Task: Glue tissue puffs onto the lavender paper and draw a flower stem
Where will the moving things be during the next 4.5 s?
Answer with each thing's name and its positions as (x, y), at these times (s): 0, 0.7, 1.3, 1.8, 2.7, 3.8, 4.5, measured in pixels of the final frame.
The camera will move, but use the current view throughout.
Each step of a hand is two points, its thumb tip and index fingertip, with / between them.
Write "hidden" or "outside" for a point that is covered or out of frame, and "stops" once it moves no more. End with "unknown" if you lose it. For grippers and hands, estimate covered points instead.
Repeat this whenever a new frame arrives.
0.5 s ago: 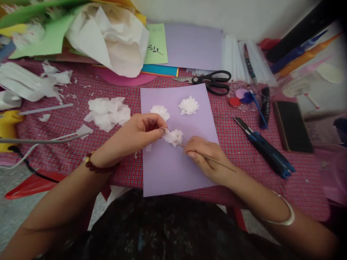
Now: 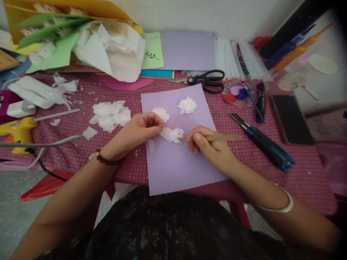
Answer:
flat wooden stick: (211, 138) (201, 136) (224, 123) (212, 134) (226, 144) (213, 136) (210, 134)
small white tissue piece: (166, 133) (166, 133) (178, 152) (178, 145) (173, 134) hidden hidden
small white tissue piece: hidden hidden (110, 154) (110, 154) (110, 154) (82, 152) (175, 146)
left hand: (162, 130)/(163, 129) (164, 130)/(163, 129) (175, 148)/(175, 152) (176, 141)/(175, 145) (172, 134)/(171, 132) (85, 149)/(72, 155) (167, 143)/(173, 144)
right hand: (193, 134)/(188, 144) (188, 133)/(184, 143) (214, 113)/(206, 127) (195, 131)/(193, 143) (202, 138)/(199, 151) (198, 136)/(197, 147) (197, 129)/(193, 139)

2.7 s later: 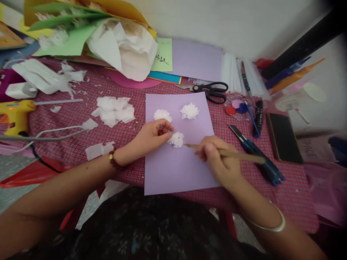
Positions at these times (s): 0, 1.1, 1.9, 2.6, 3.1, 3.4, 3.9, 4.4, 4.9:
flat wooden stick: (224, 152) (213, 144) (210, 141) (206, 150) (205, 149) (205, 149) (202, 159) (198, 171) (215, 141)
small white tissue piece: (107, 148) (81, 142) (174, 149) (173, 145) (173, 146) (174, 146) (173, 143) (174, 138) hidden
left hand: (173, 136)/(172, 134) (84, 140)/(70, 144) (166, 144)/(173, 147) (168, 142)/(171, 143) (167, 143)/(171, 143) (167, 143)/(172, 143) (166, 142)/(173, 141) (171, 139)/(173, 137) (113, 137)/(113, 137)
right hand: (202, 144)/(198, 156) (198, 142)/(196, 153) (198, 135)/(193, 144) (191, 146)/(188, 156) (190, 146)/(187, 156) (190, 145)/(187, 154) (187, 154)/(184, 160) (182, 160)/(181, 164) (201, 136)/(196, 145)

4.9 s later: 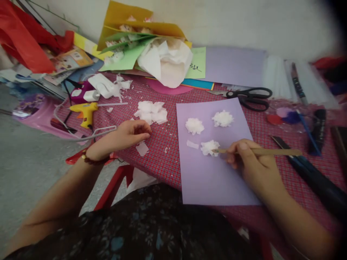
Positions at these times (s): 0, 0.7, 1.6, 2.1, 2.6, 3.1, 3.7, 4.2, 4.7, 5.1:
flat wooden stick: (257, 152) (254, 150) (268, 148) (270, 154) (263, 160) (253, 161) (252, 162) (255, 163) (258, 157) (267, 150)
small white tissue piece: (142, 149) (154, 143) (201, 179) (211, 156) (208, 155) (212, 154) (212, 154) (211, 154) (204, 141) (204, 137)
left hand: (151, 135)/(150, 135) (155, 143)/(146, 143) (200, 171)/(199, 176) (206, 152)/(206, 157) (206, 146)/(203, 150) (208, 147)/(205, 151) (210, 148)/(207, 151) (208, 148)/(204, 151) (204, 134)/(199, 138) (192, 129)/(198, 130)
right hand: (238, 144)/(230, 153) (239, 143)/(231, 152) (247, 139)/(242, 156) (247, 145)/(244, 162) (236, 151)/(233, 164) (229, 153)/(230, 167) (228, 155)/(229, 166) (229, 153)/(233, 167) (236, 151)/(232, 161) (245, 144)/(238, 155)

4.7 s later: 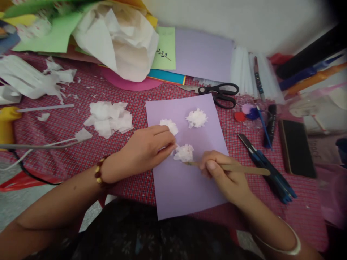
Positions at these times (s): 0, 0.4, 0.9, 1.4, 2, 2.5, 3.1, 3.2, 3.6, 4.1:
flat wooden stick: (227, 168) (234, 159) (236, 161) (237, 167) (224, 187) (223, 193) (242, 168) (238, 167) (219, 162) (236, 150)
small white tissue piece: (176, 149) (176, 146) (175, 141) (179, 149) (187, 139) (190, 150) (191, 151) (192, 151) hidden hidden
left hand: (174, 145)/(170, 148) (162, 137)/(168, 139) (173, 143)/(174, 140) (180, 146)/(178, 148) (185, 140)/(182, 140) (187, 147)/(186, 152) (188, 156)/(184, 162) (189, 155)/(189, 159) (187, 133)/(184, 136) (162, 122)/(160, 125)
right hand: (207, 162)/(203, 173) (215, 153)/(209, 165) (216, 152)/(209, 163) (219, 157)/(210, 165) (201, 173)/(201, 181) (200, 178)/(199, 184) (214, 157)/(211, 170) (212, 156)/(210, 169) (197, 150)/(198, 163) (224, 139)/(215, 153)

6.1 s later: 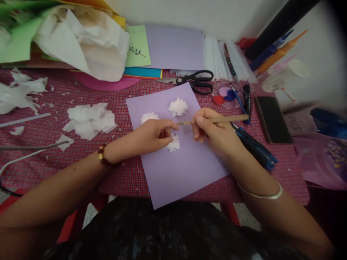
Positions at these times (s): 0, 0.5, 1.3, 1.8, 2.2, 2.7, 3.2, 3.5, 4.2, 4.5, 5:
flat wooden stick: (214, 120) (214, 124) (200, 125) (209, 125) (207, 130) (212, 125) (206, 129) (210, 126) (210, 128) stops
white tissue square: (65, 142) (65, 142) (67, 143) (115, 119) (172, 122) (170, 136) (172, 138) (173, 138) (174, 135) stops
left hand: (173, 138)/(178, 134) (57, 113)/(54, 108) (66, 149)/(73, 140) (115, 122)/(114, 123) (170, 127)/(171, 120) (163, 135)/(163, 137) (167, 137)/(165, 139) (167, 138)/(166, 140) (167, 137)/(166, 139) (168, 137)/(167, 138) (170, 137)/(166, 139)
right hand: (197, 116)/(198, 125) (197, 120)/(191, 125) (190, 123)/(189, 128) (208, 113)/(189, 127) (199, 121)/(194, 140) (199, 117)/(194, 137) (194, 122)/(191, 138) (198, 119)/(194, 136) (195, 122)/(190, 137) (196, 120)/(193, 135) (194, 124)/(191, 138)

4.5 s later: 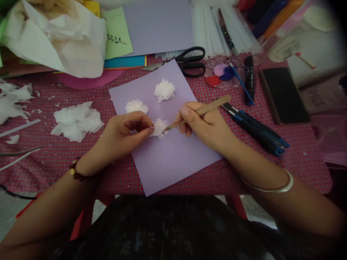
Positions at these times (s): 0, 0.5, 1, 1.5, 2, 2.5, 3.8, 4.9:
flat wooden stick: (196, 113) (196, 116) (193, 122) (193, 124) (191, 125) (189, 129) (196, 116) (192, 120)
left hand: (153, 130)/(152, 132) (155, 131)/(153, 133) (156, 132)/(154, 133) (157, 131)/(156, 132) (158, 132)/(156, 132) (158, 131)/(156, 132) (151, 130)/(149, 132) (145, 124)/(146, 127)
right hand: (177, 107)/(179, 125) (174, 112)/(176, 129) (172, 121)/(174, 135) (170, 123)/(174, 137) (170, 125)/(173, 138) (167, 131)/(169, 140) (175, 114)/(176, 127) (175, 117)/(174, 129)

